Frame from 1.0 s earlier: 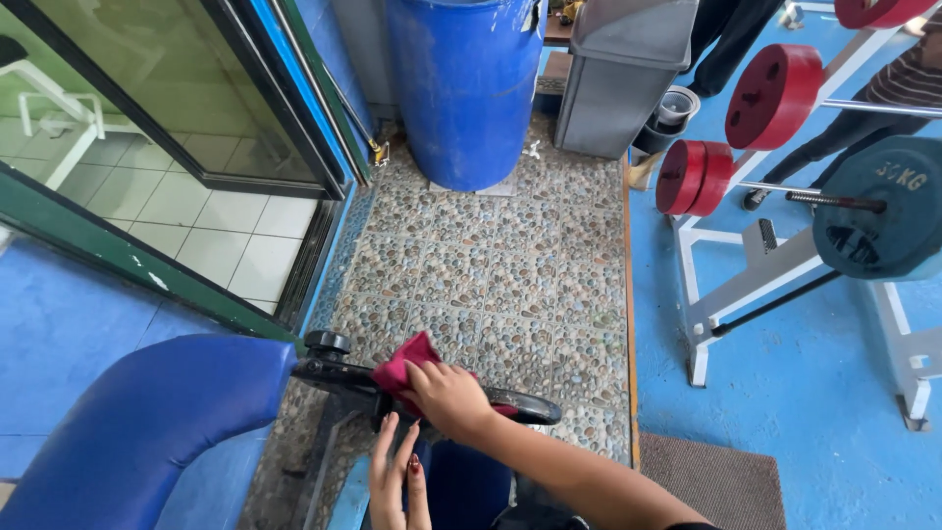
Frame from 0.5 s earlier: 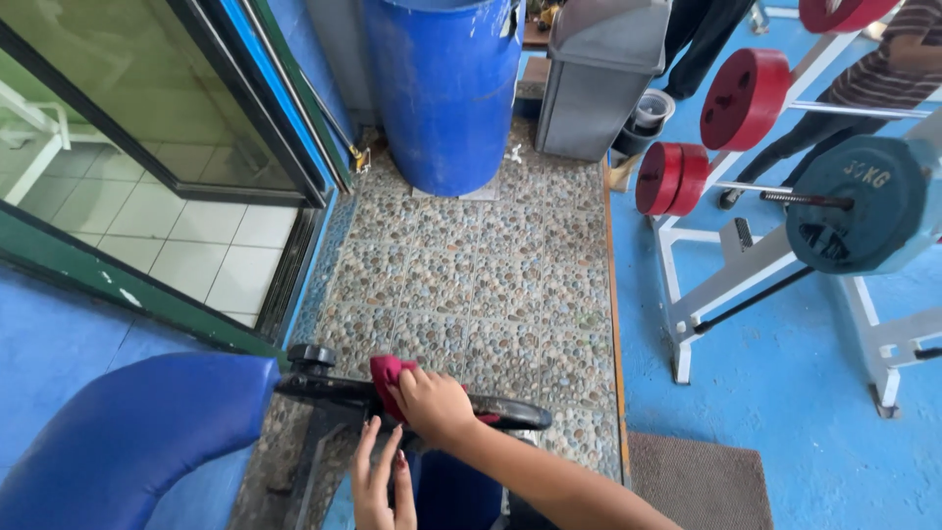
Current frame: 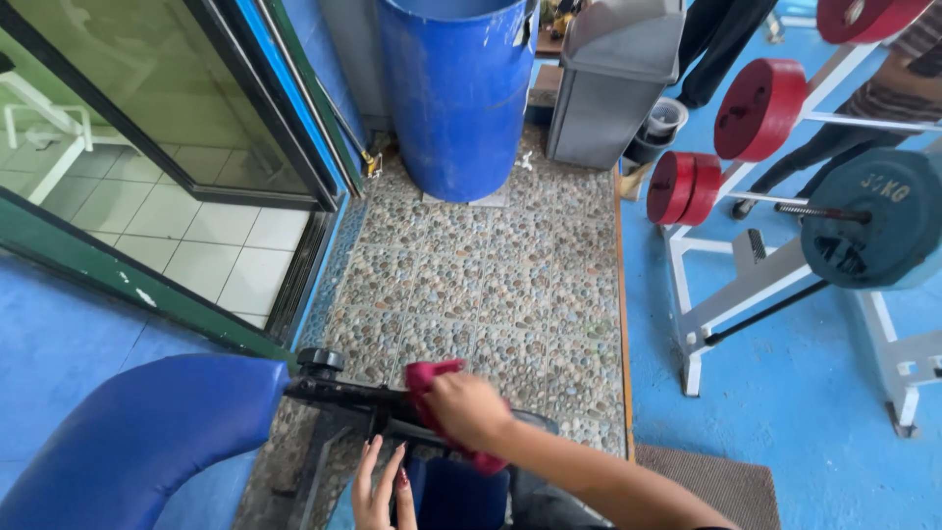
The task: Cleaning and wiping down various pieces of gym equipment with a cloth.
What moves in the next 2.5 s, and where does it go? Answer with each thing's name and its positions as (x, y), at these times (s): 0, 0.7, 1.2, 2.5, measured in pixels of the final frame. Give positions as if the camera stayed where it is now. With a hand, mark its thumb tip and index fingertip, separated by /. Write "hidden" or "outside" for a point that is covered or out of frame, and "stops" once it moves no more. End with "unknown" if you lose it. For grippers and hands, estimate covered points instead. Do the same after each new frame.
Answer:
dark red cloth: (436, 392) (471, 422) (515, 458) (422, 470)
left hand: (401, 475)/(402, 450) (429, 441)/(438, 413) (437, 422)/(443, 415) (396, 501)/(375, 431)
right hand: (430, 395)/(436, 409) (477, 416)/(479, 421) (513, 417)/(504, 441) (453, 456)/(430, 461)

